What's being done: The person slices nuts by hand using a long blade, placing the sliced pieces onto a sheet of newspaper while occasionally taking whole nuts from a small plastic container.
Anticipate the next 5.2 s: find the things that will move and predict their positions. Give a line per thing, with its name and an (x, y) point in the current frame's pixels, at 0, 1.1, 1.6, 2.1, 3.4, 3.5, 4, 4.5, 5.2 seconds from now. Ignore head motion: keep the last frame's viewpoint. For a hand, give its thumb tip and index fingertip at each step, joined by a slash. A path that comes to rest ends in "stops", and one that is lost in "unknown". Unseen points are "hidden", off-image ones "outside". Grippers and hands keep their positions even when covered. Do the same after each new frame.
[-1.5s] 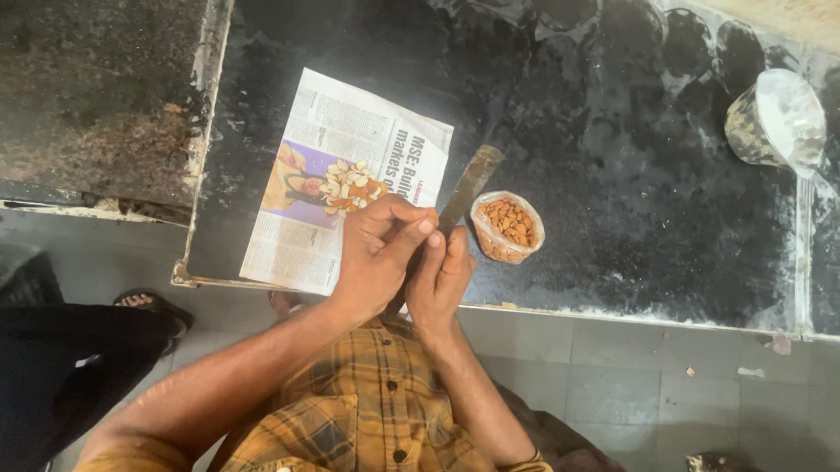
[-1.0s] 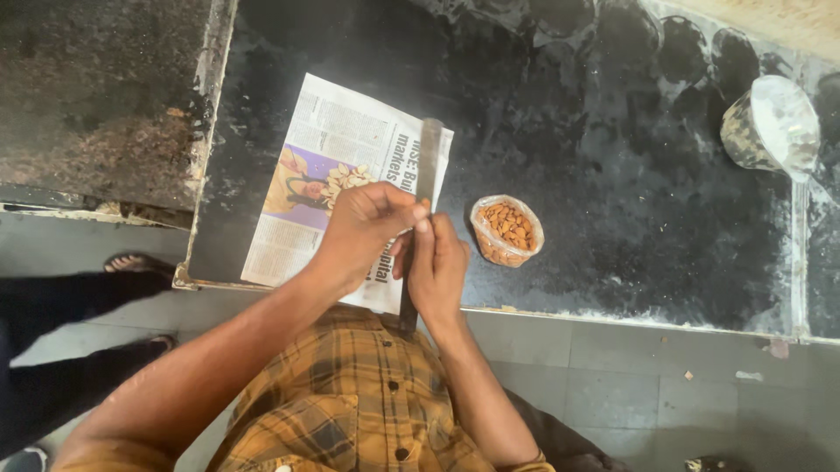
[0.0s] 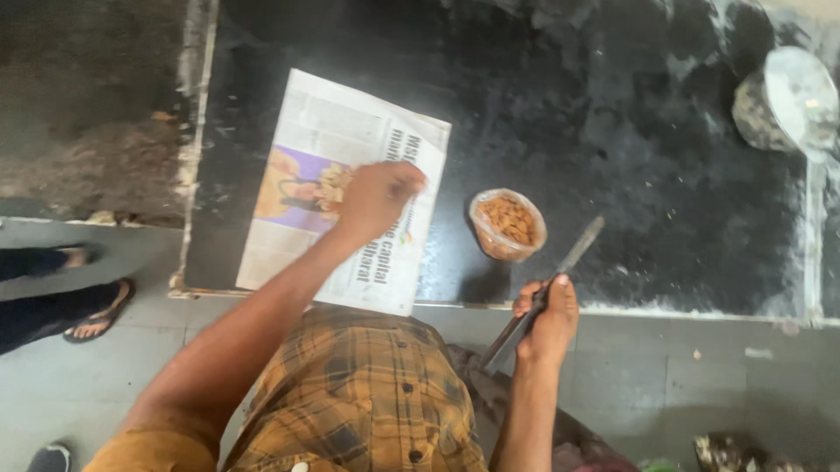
long knife with black handle: (545, 291) (479, 247) (426, 230) (420, 228) (410, 232) (402, 226) (420, 213) (531, 283) (565, 317)
almond: hidden (466, 210) (417, 214) (411, 217) (407, 215) (401, 205) hidden hidden hidden
left hand: (420, 185)/(421, 183) (458, 213)/(465, 213) (405, 211)/(418, 213) (399, 210)/(412, 212) (404, 211)/(404, 221) (399, 206)/(395, 216) (365, 196)/(358, 189) (422, 167)/(404, 175) (488, 202)/(497, 199)
right hand: (567, 276)/(547, 285) (483, 240)/(469, 250) (423, 224)/(422, 246) (416, 225)/(412, 244) (407, 221)/(402, 240) (402, 217)/(391, 231) (409, 197)/(408, 210) (533, 267)/(523, 278) (572, 298)/(559, 311)

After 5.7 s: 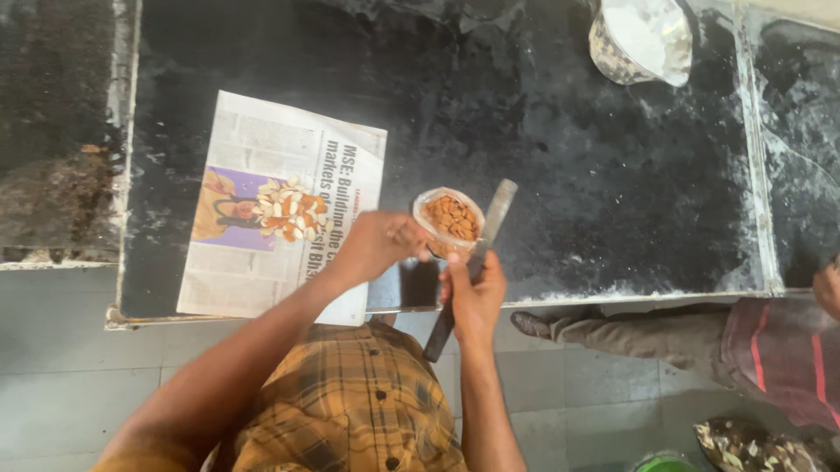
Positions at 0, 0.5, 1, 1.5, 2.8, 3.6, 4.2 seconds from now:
long knife with black handle: (471, 269) (377, 240) (332, 242) (328, 240) (336, 242) (329, 241) (327, 242)
almond: hidden (354, 256) (320, 218) (321, 219) (333, 223) (328, 216) (322, 207)
left hand: (421, 250)/(421, 240) (347, 270)/(351, 258) (299, 213)/(313, 210) (305, 213)/(320, 209) (315, 215)/(326, 218) (319, 217)/(328, 216) (315, 207)/(317, 210)
right hand: (454, 256)/(458, 258) (348, 250)/(365, 249) (328, 232)/(322, 237) (321, 230)/(323, 245) (328, 229)/(330, 247) (322, 222)/(318, 237) (323, 210)/(313, 229)

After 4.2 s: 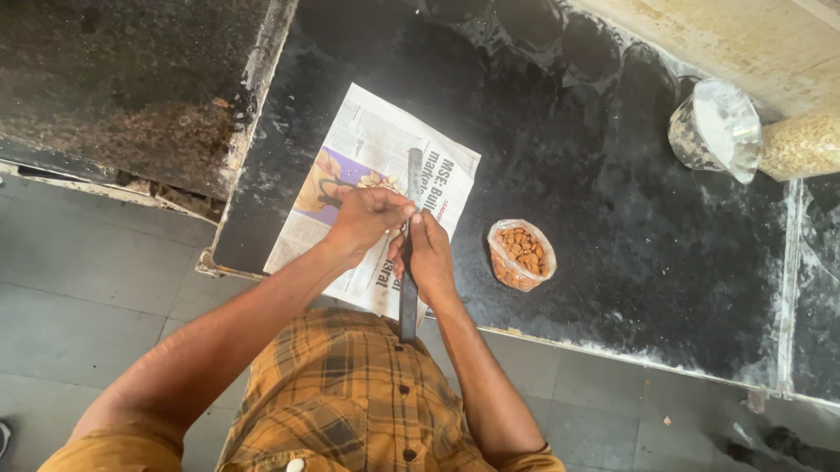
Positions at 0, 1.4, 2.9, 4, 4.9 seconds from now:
long knife with black handle: (411, 244) hidden (479, 284) (556, 362) (502, 289)
left hand: (410, 209)/(408, 213) (371, 188)/(374, 184) (477, 259)/(481, 253) (501, 234)/(510, 233) (453, 257)/(450, 247)
right hand: (416, 214)/(400, 228) (420, 221)/(429, 238) (456, 271)/(456, 280) (559, 334)/(547, 341) (509, 284)/(492, 292)

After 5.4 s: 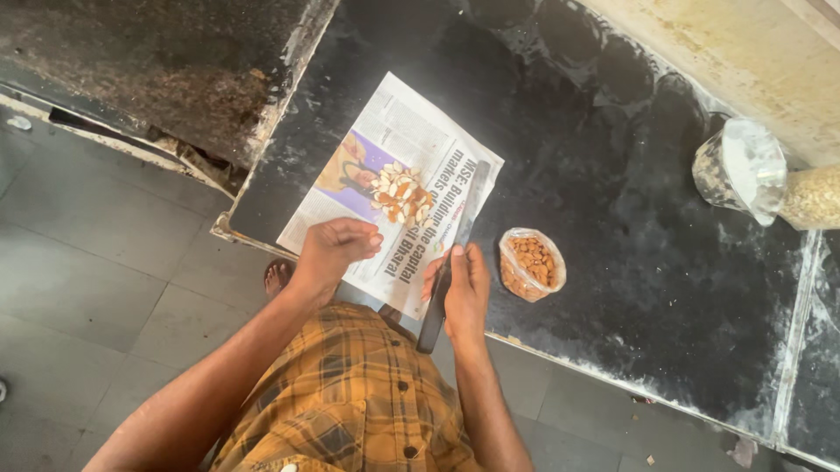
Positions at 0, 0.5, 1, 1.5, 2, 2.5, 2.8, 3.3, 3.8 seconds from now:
long knife with black handle: (454, 256) (424, 235) (434, 227) (441, 228) (451, 238) (454, 239) (455, 234) (452, 241) (455, 234)
almond: hidden (403, 220) (424, 218) (431, 220) (440, 229) (448, 228) (449, 227) stops
left hand: (376, 241)/(377, 234) (394, 214)/(400, 212) (415, 211)/(424, 214) (425, 212)/(432, 212) (436, 217)/(438, 217) (442, 217)/(444, 218) (443, 221)/(444, 220) (447, 225)/(447, 224) (452, 219)/(455, 223)
right hand: (459, 247)/(448, 259) (422, 235)/(415, 249) (431, 228)/(426, 240) (437, 228)/(433, 242) (446, 233)/(440, 245) (450, 230)/(440, 240) (452, 230)/(444, 235) (450, 232)/(443, 246) (454, 231)/(444, 232)

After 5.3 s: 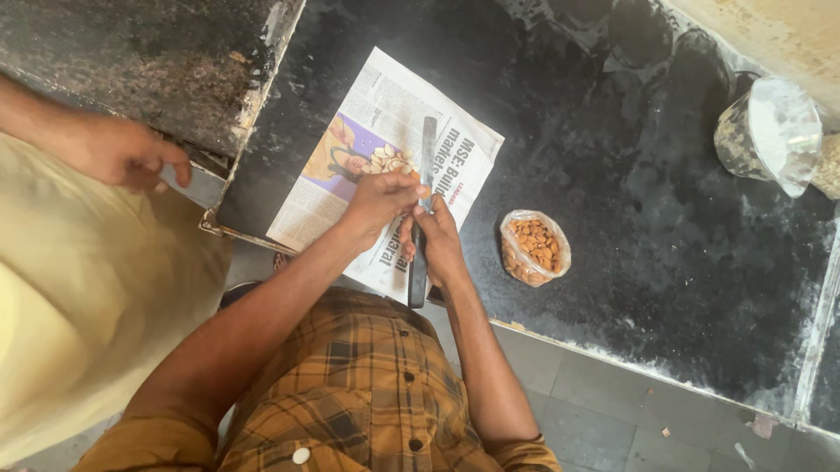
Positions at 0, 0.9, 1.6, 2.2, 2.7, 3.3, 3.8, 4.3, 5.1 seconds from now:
long knife with black handle: (424, 212) (444, 206) (558, 322) (553, 326) (542, 306) (525, 256) (479, 216) (457, 217) (438, 218)
almond: hidden hidden hidden hidden hidden (505, 203) (442, 224) (425, 204) (431, 212)
left hand: (422, 190)/(422, 193) (401, 167)/(405, 165) (517, 224)/(520, 224) (514, 204)/(514, 207) (536, 215)/(540, 210) (496, 209)/(506, 209) (435, 224)/(442, 224) (421, 207)/(432, 203) (421, 204)/(431, 204)
right hand: (417, 208)/(413, 206) (436, 203)/(441, 189) (559, 308)/(552, 304) (556, 312)/(546, 312) (537, 297)/(528, 295) (534, 263)/(510, 258) (450, 220)/(454, 223) (461, 221)/(440, 231) (434, 221)/(427, 240)

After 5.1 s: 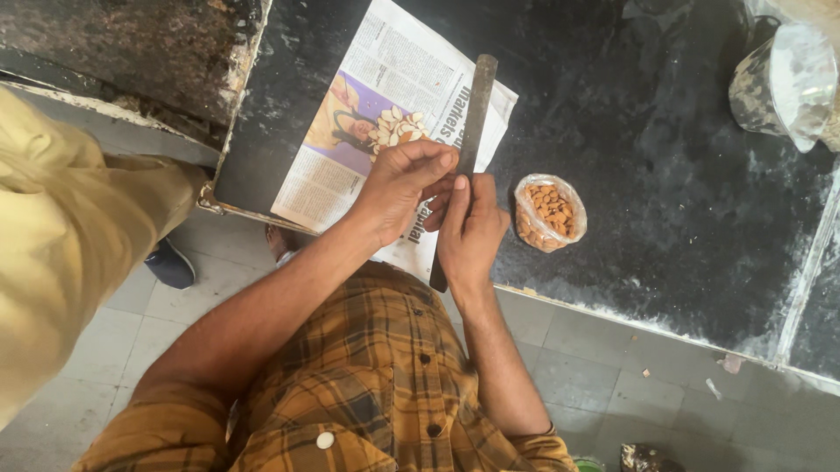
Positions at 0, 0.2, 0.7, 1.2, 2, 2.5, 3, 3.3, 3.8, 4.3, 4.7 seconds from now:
long knife with black handle: (463, 173) (463, 172) (461, 179) (462, 178) (500, 205) (565, 299) (567, 304) (568, 301) (562, 296) (548, 282) (508, 195)
left hand: (445, 158)/(454, 158) (445, 159)/(453, 159) (446, 166)/(447, 165) (458, 161)/(454, 166) (393, 113)/(396, 106) (527, 183)/(532, 184) (534, 181)/(540, 182) (530, 162)/(542, 164) (537, 169)/(542, 170) (533, 183)/(537, 178) (476, 170)/(481, 172)
right hand: (460, 176)/(451, 195) (460, 175)/(452, 195) (458, 180)/(451, 199) (461, 176)/(450, 195) (504, 199)/(491, 210) (588, 292)/(568, 287) (583, 297)/(570, 292) (580, 289)/(570, 289) (569, 284)/(560, 285) (565, 278)/(544, 271) (508, 199)/(497, 213)

